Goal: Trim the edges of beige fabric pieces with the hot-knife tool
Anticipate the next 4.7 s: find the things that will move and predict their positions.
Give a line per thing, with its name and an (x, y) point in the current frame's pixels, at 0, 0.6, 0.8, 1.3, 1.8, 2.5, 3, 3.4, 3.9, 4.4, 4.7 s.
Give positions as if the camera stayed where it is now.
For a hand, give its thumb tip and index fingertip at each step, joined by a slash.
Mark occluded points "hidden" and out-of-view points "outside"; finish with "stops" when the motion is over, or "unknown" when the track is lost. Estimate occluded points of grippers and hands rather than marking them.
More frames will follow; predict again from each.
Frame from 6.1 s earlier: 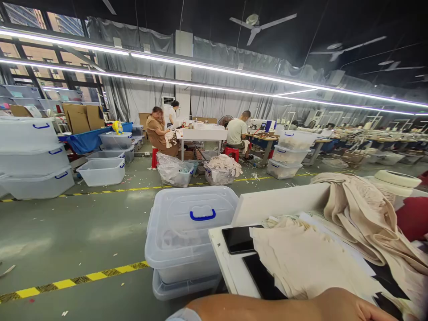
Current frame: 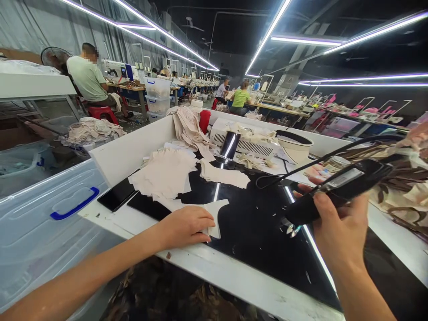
beige fabric piece: (209, 210) (205, 208) (204, 207) (204, 208) (204, 208) (197, 207) (201, 209) stops
black hot-knife tool: hidden (302, 205) (286, 202) (285, 205) (283, 202) (285, 204) stops
left hand: (210, 238)/(214, 228) (216, 232)/(216, 236) (216, 232)/(217, 237) (218, 240)/(218, 235) (219, 233)/(218, 235) (216, 226)/(218, 231) (212, 230)/(221, 236) (212, 231)/(218, 232) stops

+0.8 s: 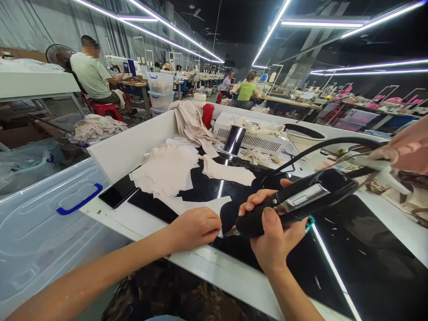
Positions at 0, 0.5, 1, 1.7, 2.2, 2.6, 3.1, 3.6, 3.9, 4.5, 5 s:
left hand: (218, 231)/(219, 236) (220, 239)/(220, 234) (222, 231)/(221, 234) (218, 224)/(221, 230) (214, 229)/(223, 235) (214, 230)/(220, 231) stops
right hand: (263, 203)/(283, 183) (262, 208)/(281, 188) (260, 203)/(280, 186) (256, 205)/(279, 189) (257, 206)/(277, 189) (258, 206)/(278, 190) (257, 206)/(278, 189) (258, 206)/(278, 190) (257, 206)/(278, 190) (258, 206)/(278, 190) (256, 200)/(278, 185)

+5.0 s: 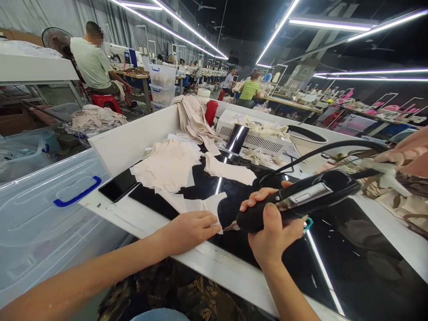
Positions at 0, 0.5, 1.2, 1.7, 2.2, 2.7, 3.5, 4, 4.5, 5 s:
beige fabric piece: (202, 205) (202, 205) (208, 208) (214, 233) (211, 243) (210, 245) (210, 246) (210, 247) (209, 250) (208, 251)
black hot-knife tool: (298, 201) (294, 202) (299, 208) (322, 192) (313, 189) (314, 189) (313, 192) (315, 196) (323, 201) (318, 198)
left hand: (212, 229)/(220, 229) (213, 229)/(220, 229) (207, 230)/(219, 229) (222, 236)/(227, 235) (231, 226)/(236, 224) (232, 224)/(236, 225) (231, 223)/(234, 226) (232, 225)/(235, 227) (224, 228)/(229, 232) (223, 229)/(228, 233)
right hand: (263, 199)/(285, 185) (259, 198)/(281, 187) (261, 207)/(283, 193) (292, 185)/(313, 181) (282, 186)/(298, 185) (283, 188)/(302, 182) (283, 190)/(298, 185) (283, 194)/(302, 183) (284, 199)/(308, 188) (281, 195)/(304, 184)

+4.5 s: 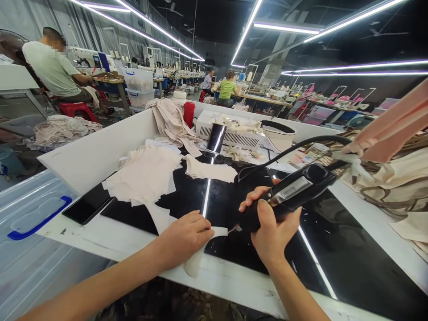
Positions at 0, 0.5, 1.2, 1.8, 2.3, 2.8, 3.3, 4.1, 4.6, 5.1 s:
beige fabric piece: (194, 259) (193, 260) (193, 261) (192, 262) (191, 263) (191, 263) (191, 262) (179, 221) (182, 224) (182, 226)
black hot-knife tool: (288, 193) (283, 191) (284, 192) (268, 190) (277, 192) (276, 198) (282, 198) (293, 214) (295, 215) (289, 197)
left hand: (207, 232)/(213, 236) (207, 234)/(212, 237) (203, 232)/(214, 236) (204, 233)/(215, 236) (203, 233)/(213, 237) (204, 235)/(213, 237) (203, 234)/(212, 237) (190, 234)/(203, 238) (211, 267)/(211, 239) (218, 286)/(216, 242)
right hand: (255, 197)/(275, 183) (253, 193)/(272, 179) (254, 193)/(271, 183) (241, 191)/(256, 180) (249, 191)/(266, 180) (247, 201)/(262, 185) (253, 199)/(271, 185) (251, 212)/(279, 200) (250, 216)/(279, 202) (253, 200)/(275, 187)

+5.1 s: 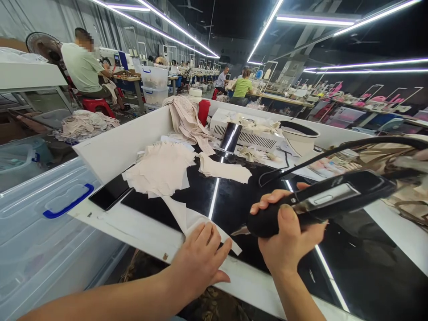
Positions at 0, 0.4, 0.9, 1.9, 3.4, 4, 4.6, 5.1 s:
beige fabric piece: (194, 221) (195, 221) (196, 218) (194, 219) (222, 231) (216, 217) (213, 216) (212, 216)
black hot-knife tool: (319, 201) (294, 198) (285, 195) (277, 192) (335, 211) (328, 212) stops
left hand: (228, 283)/(228, 240) (228, 284)/(228, 240) (222, 282)/(229, 241) (215, 277)/(222, 242) (214, 236)/(215, 232) (229, 241)/(234, 244) (227, 243)/(234, 238) (228, 246)/(232, 238)
right hand: (277, 201)/(301, 189) (260, 196)/(282, 185) (254, 194)/(274, 181) (247, 192)/(265, 182) (291, 207)/(309, 196) (285, 210)/(303, 197) (284, 211)/(303, 199) (280, 211)/(301, 199)

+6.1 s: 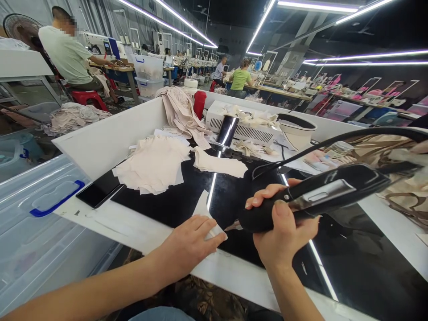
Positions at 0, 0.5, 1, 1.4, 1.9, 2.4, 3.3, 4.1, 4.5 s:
beige fabric piece: (204, 213) (207, 219) (208, 225) (208, 226) (208, 225) (200, 218) (200, 219) (203, 220) (211, 231)
black hot-knife tool: (313, 197) (293, 189) (286, 189) (290, 193) (311, 200) (322, 211) (324, 212) (300, 201) (304, 204)
left hand: (217, 242)/(225, 235) (215, 240)/(224, 234) (216, 258)/(223, 235) (205, 250)/(211, 232) (205, 250)/(212, 232) (225, 251)/(227, 244) (216, 249)/(224, 243) (215, 249)/(222, 240) (208, 238)/(209, 229)
right hand: (271, 197)/(291, 185) (258, 189)/(277, 180) (251, 190)/(269, 180) (252, 193)/(271, 182) (272, 196)/(290, 184) (273, 209)/(292, 196) (275, 209)/(294, 197) (257, 200)/(277, 189) (259, 202)/(279, 190)

